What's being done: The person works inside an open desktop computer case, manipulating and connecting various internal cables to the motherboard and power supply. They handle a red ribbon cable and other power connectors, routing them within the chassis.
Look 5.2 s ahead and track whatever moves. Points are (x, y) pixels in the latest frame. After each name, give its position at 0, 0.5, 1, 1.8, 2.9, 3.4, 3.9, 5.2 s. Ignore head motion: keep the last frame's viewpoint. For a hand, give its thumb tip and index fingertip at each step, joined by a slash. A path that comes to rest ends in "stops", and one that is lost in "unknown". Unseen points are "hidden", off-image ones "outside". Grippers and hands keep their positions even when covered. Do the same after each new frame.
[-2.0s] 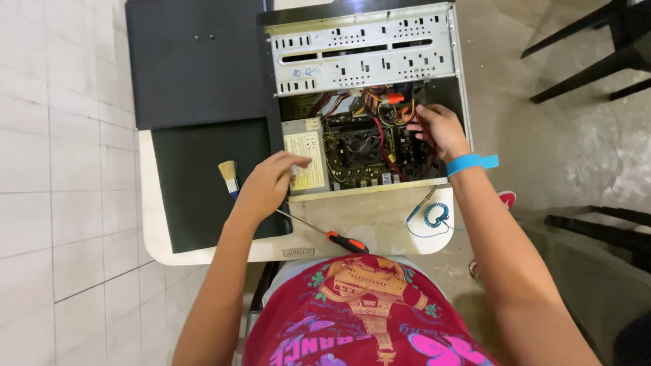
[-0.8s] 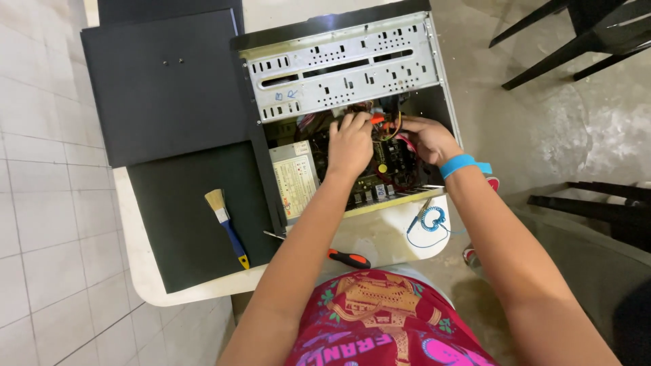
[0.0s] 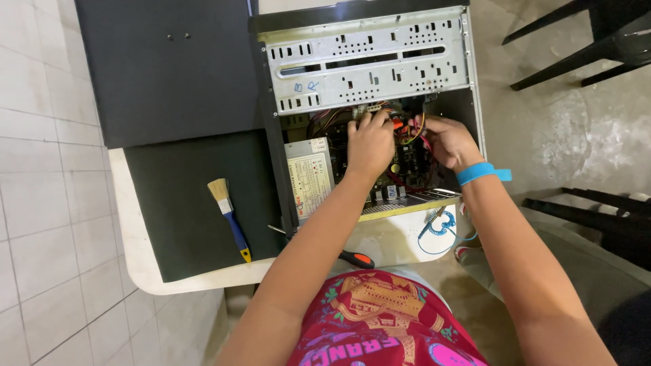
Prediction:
left hand: (389, 131)/(389, 131) (390, 130)/(391, 129) (409, 121)/(402, 103) (417, 115)/(412, 110) (413, 115)/(410, 110) (422, 117)/(411, 112) (416, 113)/(409, 113) (412, 119)/(408, 118)
right hand: (413, 116)/(413, 116) (416, 117)/(416, 120) (417, 119)/(417, 115) (413, 116)/(417, 116) (412, 115)/(418, 116) (425, 115)/(430, 104) (430, 95)/(432, 98) (418, 125)/(421, 121)

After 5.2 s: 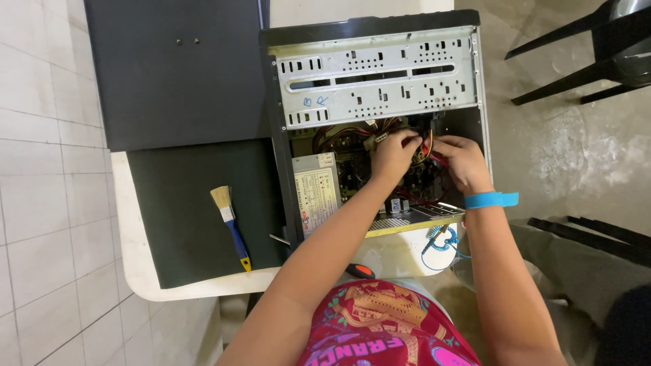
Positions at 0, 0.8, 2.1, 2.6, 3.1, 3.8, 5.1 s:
red flat SATA cable: (439, 160) (436, 162) (489, 209) (543, 292) (447, 187) (429, 180) (430, 192)
right hand: (427, 142)/(429, 137) (427, 136)/(428, 127) (602, 164)/(623, 170) (607, 232)/(625, 248) (438, 145)/(450, 145) (427, 144)/(427, 139) (439, 114)/(440, 120)

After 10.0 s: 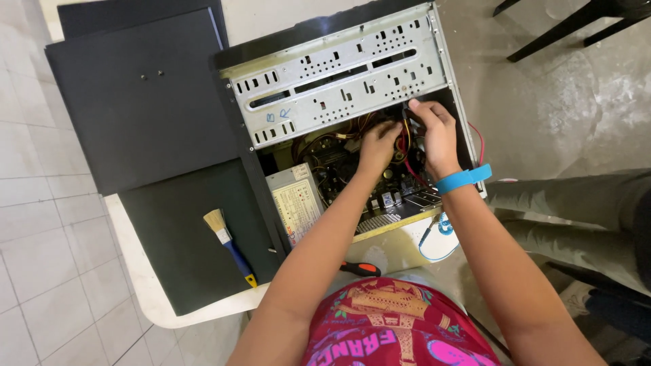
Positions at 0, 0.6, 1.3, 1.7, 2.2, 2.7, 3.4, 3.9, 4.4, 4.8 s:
red flat SATA cable: (419, 180) (419, 180) (419, 180) (419, 180) (416, 195) (395, 203) (406, 172) (400, 216) (373, 223) (392, 232)
left hand: (401, 123)/(395, 123) (400, 120)/(396, 122) (400, 127)/(397, 123) (394, 160)/(388, 143) (436, 170)/(430, 141) (502, 168)/(508, 148) (506, 224)/(508, 199) (449, 206)/(452, 188) (385, 165)/(378, 154) (404, 166)/(414, 168)
right hand: (413, 101)/(415, 110) (410, 100)/(411, 109) (410, 100)/(409, 102) (496, 112)/(505, 120) (470, 180)/(465, 183) (431, 218)/(424, 214) (476, 187)/(463, 193) (458, 185)/(452, 194) stops

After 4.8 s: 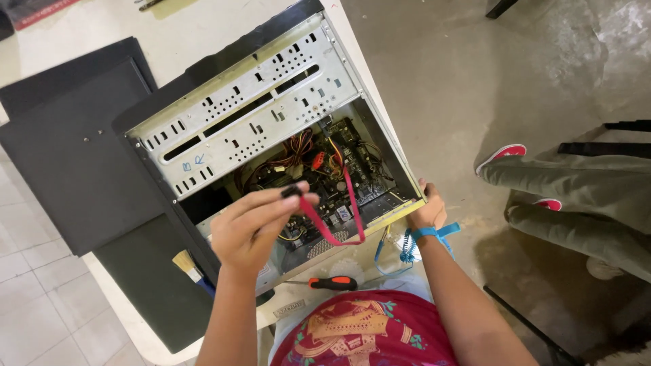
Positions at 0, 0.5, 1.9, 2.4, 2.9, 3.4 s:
red flat SATA cable: (356, 242) (374, 229) (391, 227) (378, 164) (388, 152) (377, 149)
left hand: (287, 208)/(295, 209) (306, 191)/(307, 181) (352, 173)/(352, 176) (353, 178)/(354, 175) (355, 188)/(354, 175) (354, 189)/(354, 175)
right hand: (419, 178)/(415, 194) (439, 188)/(441, 184) (342, 186)/(348, 175) (357, 130)/(358, 129) (352, 123)/(357, 121) (352, 125)/(358, 132)

